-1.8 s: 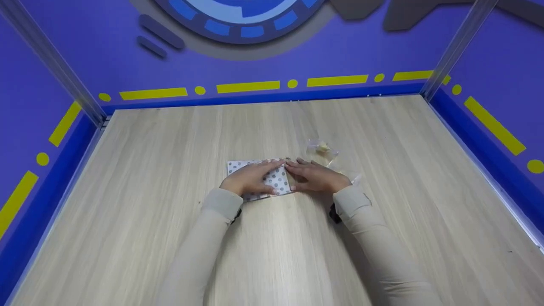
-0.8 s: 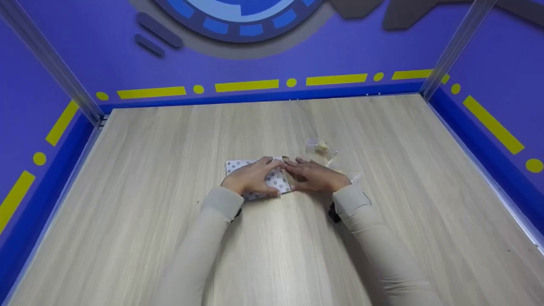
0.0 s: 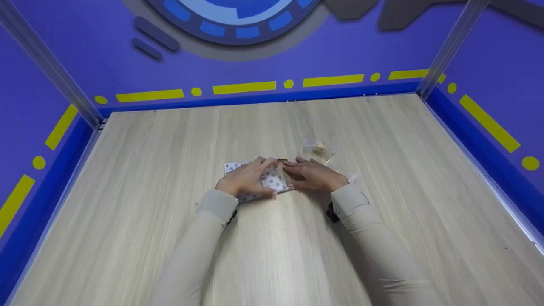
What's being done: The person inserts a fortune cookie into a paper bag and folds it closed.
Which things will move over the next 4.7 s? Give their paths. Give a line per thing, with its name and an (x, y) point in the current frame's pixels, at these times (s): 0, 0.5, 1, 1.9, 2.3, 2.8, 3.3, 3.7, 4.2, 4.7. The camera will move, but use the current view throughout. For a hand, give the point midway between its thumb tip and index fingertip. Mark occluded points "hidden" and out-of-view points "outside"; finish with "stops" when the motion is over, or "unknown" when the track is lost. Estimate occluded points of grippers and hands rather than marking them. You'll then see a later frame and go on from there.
right hand: (291, 179) (290, 179) (290, 180) (314, 158) (329, 153) (332, 153) (331, 155) (331, 153) (331, 145) (328, 143)

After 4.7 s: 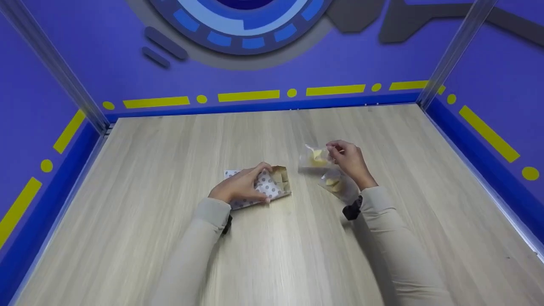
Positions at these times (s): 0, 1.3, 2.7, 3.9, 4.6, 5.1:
wrapped fortune cookie: (316, 157) (298, 174) (283, 183) (280, 184) (279, 184) hidden
right hand: (330, 150) (313, 166) (294, 177) (289, 182) (288, 181) (283, 184)

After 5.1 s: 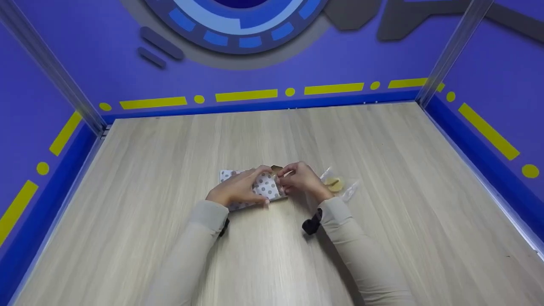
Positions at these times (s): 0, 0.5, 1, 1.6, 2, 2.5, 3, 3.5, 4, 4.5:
right hand: (281, 184) (280, 181) (286, 168) (284, 166) (277, 168) (281, 161) (284, 164) (288, 167) (302, 165) (318, 162)

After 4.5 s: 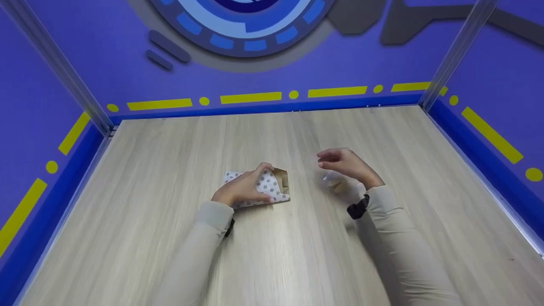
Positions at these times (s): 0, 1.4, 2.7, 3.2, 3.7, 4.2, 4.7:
wrapped fortune cookie: (337, 184) (337, 186) (332, 178) (328, 174) (325, 177) (318, 176) (308, 173)
right hand: (321, 163) (351, 182) (347, 176) (345, 167) (343, 171) (336, 169) (327, 169)

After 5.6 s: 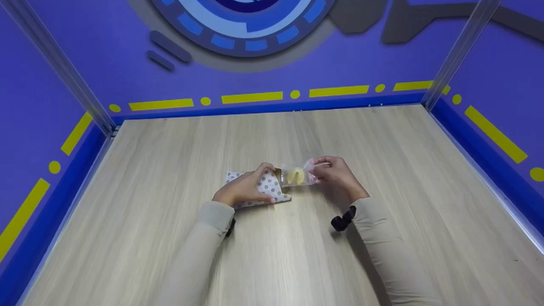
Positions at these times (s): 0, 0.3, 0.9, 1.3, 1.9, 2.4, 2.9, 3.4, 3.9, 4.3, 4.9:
wrapped fortune cookie: (297, 176) (293, 178) (288, 181) (283, 183) (282, 183) hidden hidden hidden hidden hidden hidden
right hand: (315, 171) (311, 173) (304, 176) (297, 178) (289, 179) (285, 179) (282, 180) (287, 177) (292, 169) (290, 165) (294, 160)

